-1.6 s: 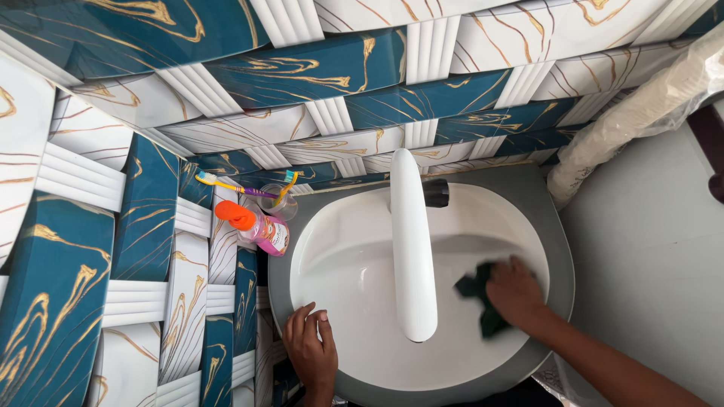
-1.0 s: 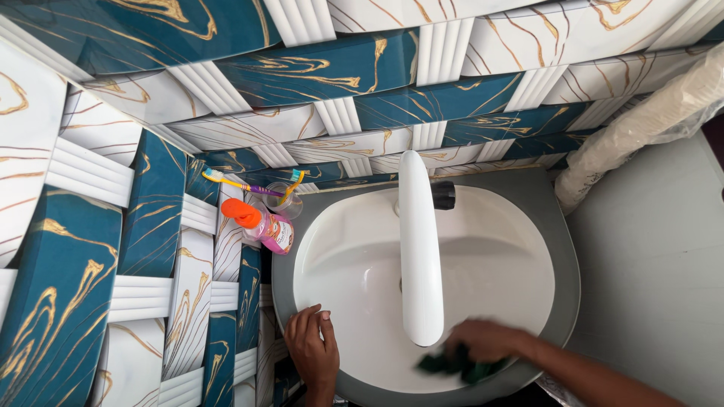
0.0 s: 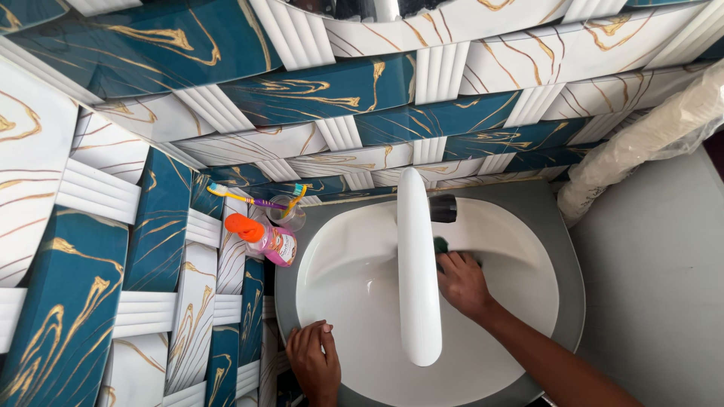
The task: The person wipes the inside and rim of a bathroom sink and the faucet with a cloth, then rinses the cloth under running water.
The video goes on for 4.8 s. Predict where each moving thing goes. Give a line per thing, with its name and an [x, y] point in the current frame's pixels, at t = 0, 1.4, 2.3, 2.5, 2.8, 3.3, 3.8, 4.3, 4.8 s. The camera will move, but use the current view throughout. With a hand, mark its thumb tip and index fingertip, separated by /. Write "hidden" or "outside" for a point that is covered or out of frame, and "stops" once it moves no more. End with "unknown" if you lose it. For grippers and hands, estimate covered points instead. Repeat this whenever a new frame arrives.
dark green cloth: [446, 251] [421, 279] [459, 313] [463, 318] [464, 324] [457, 310] [472, 295] [471, 306] [471, 310]
right hand: [440, 273]/[433, 265] [407, 277]/[404, 265] [462, 300]/[443, 288] [464, 305]/[448, 293] [471, 319]/[461, 305] [476, 291]/[451, 279] [488, 280]/[463, 258] [483, 282]/[469, 276] [490, 295]/[467, 275]

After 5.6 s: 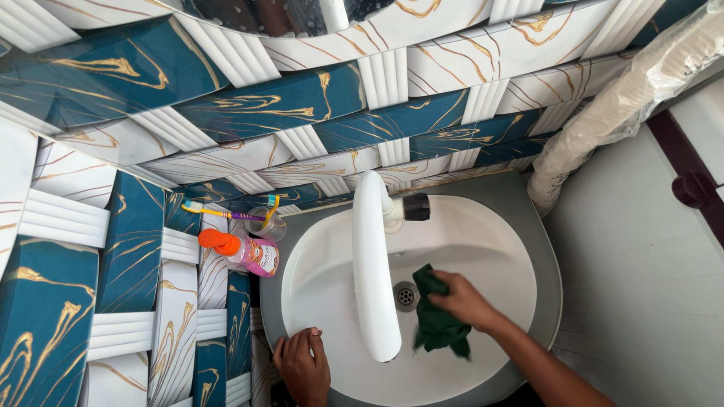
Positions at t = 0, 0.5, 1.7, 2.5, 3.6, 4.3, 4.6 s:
dark green cloth: [438, 314] [418, 282] [436, 283] [454, 329] [420, 233] [426, 259] [413, 220]
right hand: [428, 300]/[422, 276] [417, 291]/[409, 267] [415, 282]/[405, 262] [461, 301]/[438, 298] [412, 243]/[415, 216] [435, 259]/[426, 238] [419, 228]/[413, 193]

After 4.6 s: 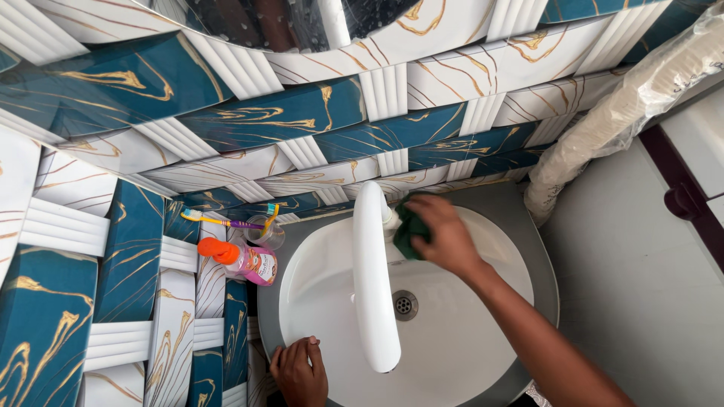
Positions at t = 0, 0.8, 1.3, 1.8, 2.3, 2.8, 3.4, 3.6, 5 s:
dark green cloth: [412, 228] [420, 219] [423, 231] [428, 230] [386, 210] [359, 248] [394, 294] [401, 315] [404, 379]
right hand: [418, 237]/[412, 202] [419, 203]/[431, 201] [418, 223]/[423, 201] [420, 230]/[426, 205] [363, 214]/[370, 189] [355, 254]/[350, 233] [368, 354]/[363, 339] [381, 387]/[381, 375] [384, 387]/[365, 359]

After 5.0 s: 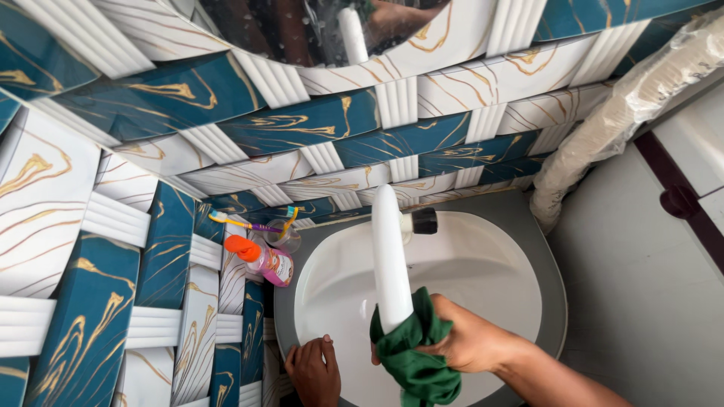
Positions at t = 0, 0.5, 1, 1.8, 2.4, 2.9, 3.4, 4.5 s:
dark green cloth: [416, 355] [418, 351] [424, 340] [444, 257] [340, 245] [353, 236] [320, 237] [295, 327]
left hand: [325, 337]/[327, 346] [325, 336]/[327, 344] [324, 336]/[327, 343] [310, 332]/[296, 324] [308, 330]/[297, 323] [304, 331]/[293, 322] [304, 332]/[293, 323] [287, 348]/[277, 331]
right hand: [398, 361]/[381, 338] [404, 349]/[396, 326] [420, 329]/[413, 315] [424, 257]/[422, 230] [323, 261]/[333, 234] [351, 246]/[340, 223] [319, 245]/[302, 233] [300, 337]/[288, 311]

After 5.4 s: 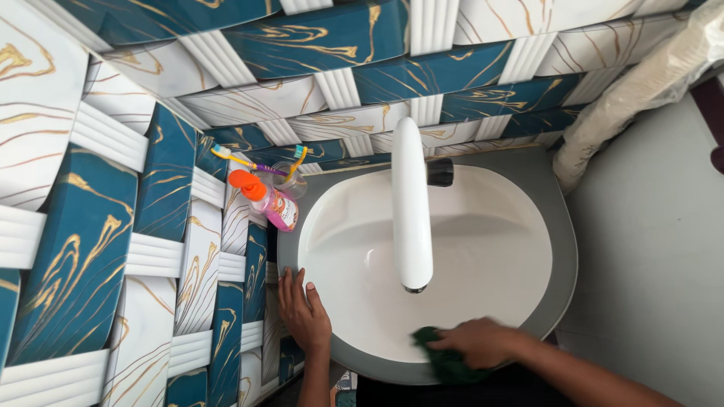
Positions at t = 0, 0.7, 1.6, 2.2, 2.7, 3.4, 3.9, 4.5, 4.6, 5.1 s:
dark green cloth: [449, 357] [407, 357] [531, 281] [464, 279] [555, 216] [527, 178] [464, 187] [437, 220] [413, 255] [468, 194]
left hand: [308, 283]/[302, 270] [328, 282]/[316, 272] [331, 283]/[329, 292] stops
right hand: [475, 359]/[430, 346] [421, 391]/[395, 355] [495, 318]/[520, 290] [472, 266]/[449, 254] [538, 231]/[551, 208] [502, 178]/[518, 149] [425, 204]/[440, 175] [417, 241]/[409, 223] [402, 261]/[397, 241] [470, 207]/[468, 185]

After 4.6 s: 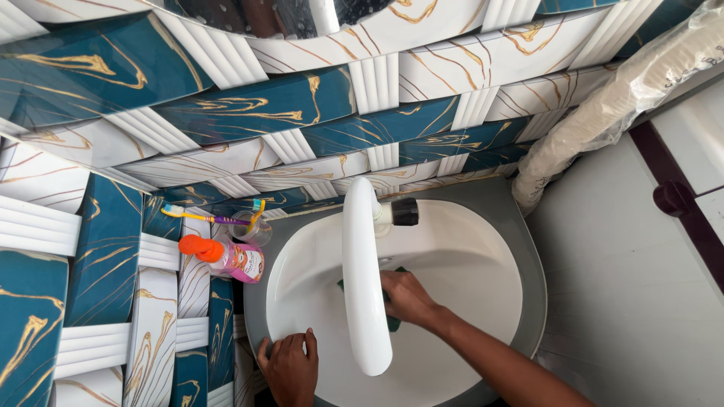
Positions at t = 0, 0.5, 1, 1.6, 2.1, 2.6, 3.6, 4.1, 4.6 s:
dark green cloth: [387, 296] [435, 229] [483, 247] [436, 354] [421, 341] [421, 347] [446, 217] [370, 248] [325, 239]
left hand: [308, 333]/[304, 345] [307, 333]/[305, 346] [306, 333]/[304, 345] [309, 332]/[307, 345] [309, 332]/[306, 344] [310, 332]/[308, 344] [309, 333]/[307, 344] [301, 330]/[293, 325] [270, 342]/[260, 326]
right hand: [376, 304]/[369, 282] [438, 241]/[434, 220] [475, 271]/[483, 260] [439, 369]/[436, 348] [420, 326]/[401, 320] [423, 338]/[407, 321] [455, 236]/[456, 210] [390, 264]/[382, 252] [325, 266]/[321, 234]

